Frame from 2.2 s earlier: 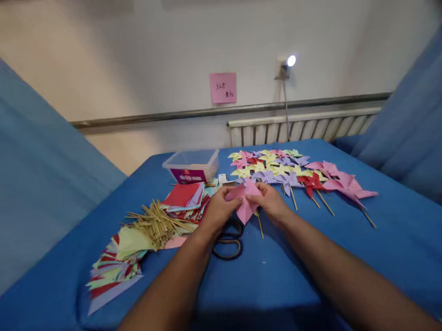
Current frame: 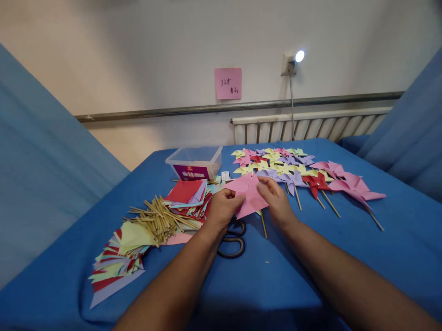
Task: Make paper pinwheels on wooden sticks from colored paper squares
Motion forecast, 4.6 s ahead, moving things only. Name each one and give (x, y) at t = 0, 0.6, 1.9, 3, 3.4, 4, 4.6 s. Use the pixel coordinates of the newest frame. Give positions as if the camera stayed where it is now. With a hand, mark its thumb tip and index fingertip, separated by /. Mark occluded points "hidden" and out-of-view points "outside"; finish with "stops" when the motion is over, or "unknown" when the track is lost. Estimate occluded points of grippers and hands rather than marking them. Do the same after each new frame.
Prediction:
pink paper square folded into a pinwheel: (247, 194) (248, 196) (247, 195) (240, 188) stops
left hand: (247, 196)/(238, 201) (248, 197)/(241, 200) (249, 196)/(241, 200) (238, 190)/(232, 193) (238, 189)/(232, 194) (243, 191)/(235, 197) (243, 191)/(236, 198)
right hand: (257, 186)/(254, 181) (248, 193)/(252, 183) (252, 188)/(253, 184) (257, 200)/(249, 178) (241, 203)/(240, 199) (247, 195)/(249, 200) (247, 196)/(249, 202)

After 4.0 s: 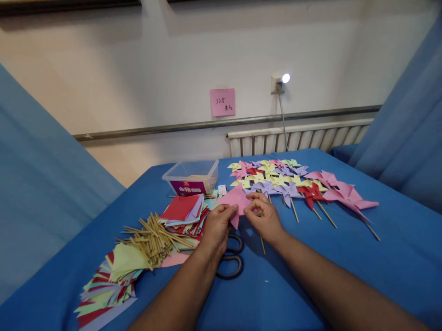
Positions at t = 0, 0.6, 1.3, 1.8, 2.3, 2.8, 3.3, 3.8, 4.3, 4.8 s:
pink paper square folded into a pinwheel: (235, 201) (236, 201) (234, 201) (248, 215) (247, 207) (247, 205) (243, 206) (235, 201) (240, 204) (241, 207)
left hand: (240, 206)/(233, 213) (241, 206)/(234, 213) (239, 207)/(233, 214) (246, 216)/(238, 222) (244, 208)/(243, 209) (247, 209)/(244, 213) (244, 207)/(242, 210) (236, 203)/(234, 202) (242, 206)/(238, 210) (246, 209)/(241, 213)
right hand: (246, 209)/(248, 215) (245, 211)/(247, 216) (243, 211)/(247, 215) (246, 212)/(247, 199) (246, 205)/(250, 198) (247, 203)/(252, 197) (248, 203)/(251, 195) (249, 217)/(242, 203) (245, 209)/(247, 213) (246, 208)/(250, 214)

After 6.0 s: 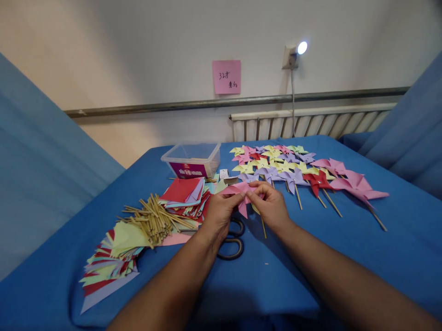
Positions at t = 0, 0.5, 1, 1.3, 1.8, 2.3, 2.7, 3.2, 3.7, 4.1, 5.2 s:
pink paper square folded into a pinwheel: (242, 193) (243, 193) (248, 203) (249, 206) (250, 188) (244, 189) (237, 186) (242, 187) (244, 187) stops
left hand: (248, 194)/(243, 197) (248, 194)/(243, 197) (248, 204)/(246, 201) (249, 208)/(247, 205) (250, 194)/(248, 190) (242, 191)/(238, 191) (237, 189)/(233, 186) (244, 194)/(238, 196) (246, 194)/(238, 199) (246, 193)/(239, 198) (247, 196)/(242, 197)
right hand: (248, 192)/(252, 199) (248, 191)/(252, 199) (254, 187)/(253, 183) (246, 206)/(247, 193) (251, 188)/(255, 183) (253, 189)/(257, 176) (249, 201)/(243, 192) (249, 192)/(250, 198) (251, 192)/(253, 199) (252, 191)/(254, 199) (250, 191)/(256, 180)

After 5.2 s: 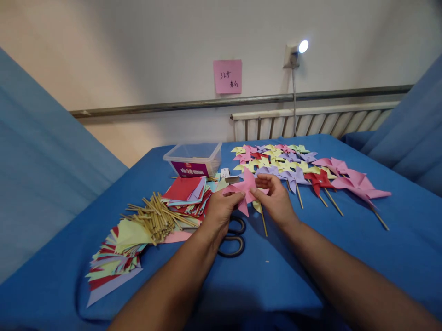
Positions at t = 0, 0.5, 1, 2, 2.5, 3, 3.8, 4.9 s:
pink paper square folded into a pinwheel: (247, 188) (247, 188) (213, 170) (214, 173) (216, 173) (214, 173) (218, 173) (222, 174)
left hand: (248, 195)/(243, 195) (249, 194)/(242, 200) (215, 177)/(210, 178) (217, 178)/(213, 183) (217, 178)/(214, 182) (216, 178)/(213, 183) (220, 179)/(215, 184) (224, 180)/(218, 185)
right hand: (251, 189)/(257, 179) (247, 192)/(252, 186) (255, 183)/(258, 182) (235, 191)/(229, 192) (235, 189)/(231, 190) unknown

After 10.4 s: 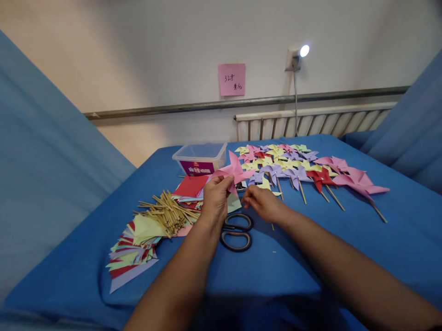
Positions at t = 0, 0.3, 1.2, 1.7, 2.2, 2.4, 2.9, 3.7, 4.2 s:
pink paper square folded into a pinwheel: (235, 171) (235, 172) (245, 178) (249, 180) (247, 180) (247, 180) (246, 180) (248, 178) (249, 177)
left hand: (237, 176)/(233, 180) (236, 177)/(233, 181) (242, 182)/(240, 189) (249, 185)/(244, 190) stops
right hand: (247, 199)/(245, 202) (246, 191)/(252, 190) (255, 185)/(253, 184) (251, 187)/(248, 188) (252, 186)/(250, 189) (253, 187)/(249, 188) (253, 185)/(247, 185) (253, 184)/(253, 186) (253, 184)/(253, 187)

